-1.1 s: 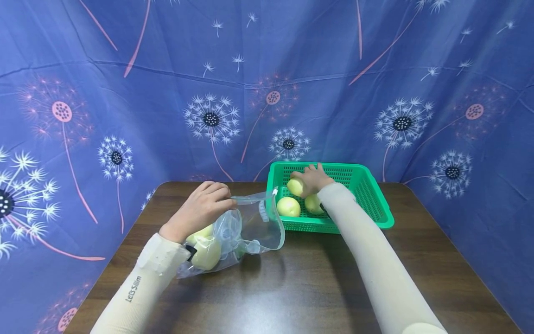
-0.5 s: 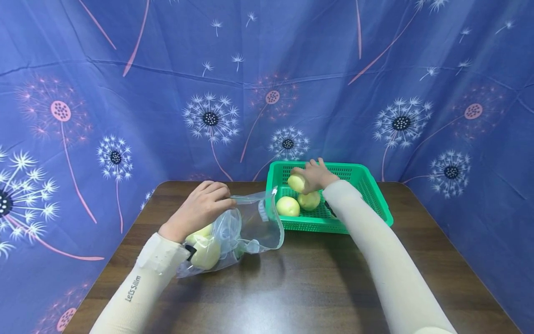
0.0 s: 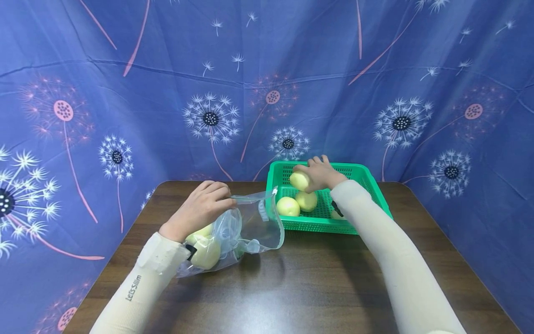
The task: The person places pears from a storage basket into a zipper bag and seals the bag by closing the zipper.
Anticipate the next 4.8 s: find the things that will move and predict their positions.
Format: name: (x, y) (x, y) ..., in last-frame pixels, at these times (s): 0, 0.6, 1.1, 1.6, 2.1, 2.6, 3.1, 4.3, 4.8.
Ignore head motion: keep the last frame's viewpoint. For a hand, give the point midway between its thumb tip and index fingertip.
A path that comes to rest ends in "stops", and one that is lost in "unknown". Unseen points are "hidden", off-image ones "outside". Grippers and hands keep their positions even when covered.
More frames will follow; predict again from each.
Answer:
pale yellow pear: (300, 181) (299, 179) (296, 181) (296, 180) (296, 186) (290, 194) (278, 211) (268, 237) (222, 234)
right hand: (305, 181) (303, 180) (300, 182) (301, 182) (300, 188) (292, 197) (281, 214) (271, 241) (273, 240)

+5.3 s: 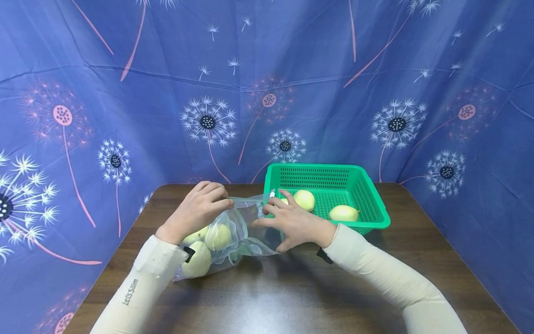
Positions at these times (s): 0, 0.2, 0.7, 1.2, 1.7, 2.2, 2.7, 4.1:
right hand: (269, 241) (268, 241) (275, 233) (293, 218) (310, 207) (325, 203) (338, 201) (344, 212)

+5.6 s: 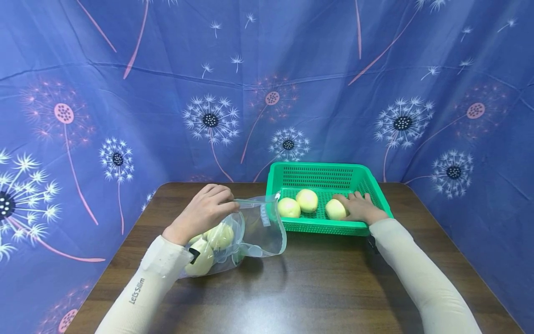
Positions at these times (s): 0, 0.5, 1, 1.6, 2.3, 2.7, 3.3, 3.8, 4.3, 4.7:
pale yellow pear: (336, 210) (336, 207) (338, 202) (336, 195) (324, 191) (319, 192) (302, 200) (289, 213) (278, 223) (271, 228)
right hand: (342, 211) (342, 208) (345, 204) (342, 196) (330, 194) (324, 195) (306, 204) (293, 216) (281, 225) (273, 232)

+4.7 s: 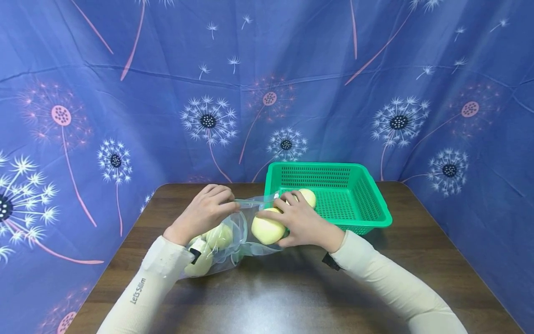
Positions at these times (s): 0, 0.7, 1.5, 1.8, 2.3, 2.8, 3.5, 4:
pale yellow pear: (269, 227) (266, 234) (239, 247) stops
right hand: (271, 231) (268, 240) (273, 239) (272, 240) (273, 241) (277, 229) (289, 204) (299, 195)

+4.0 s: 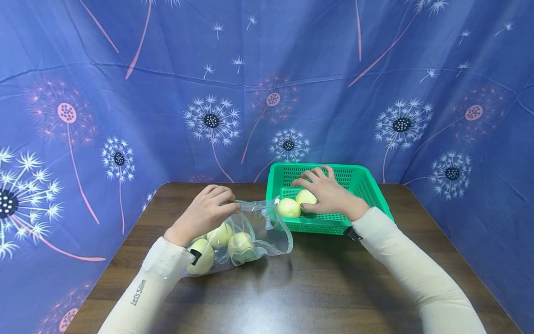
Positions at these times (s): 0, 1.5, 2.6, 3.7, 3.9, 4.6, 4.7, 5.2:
pale yellow pear: (306, 200) (306, 200) (309, 198) (307, 197) (308, 198) (306, 191) (305, 190) (302, 185)
right hand: (302, 196) (314, 196) (314, 198) (312, 200) (313, 201) (312, 193) (312, 191) (308, 186)

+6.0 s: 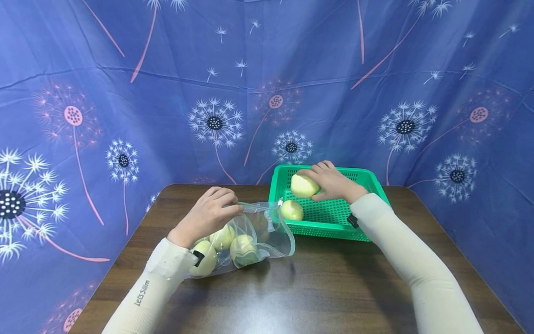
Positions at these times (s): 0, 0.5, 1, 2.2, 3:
pale yellow pear: (305, 186) (303, 189) (300, 193) (279, 224) (272, 231)
right hand: (309, 188) (308, 191) (307, 197) (285, 230) (276, 237)

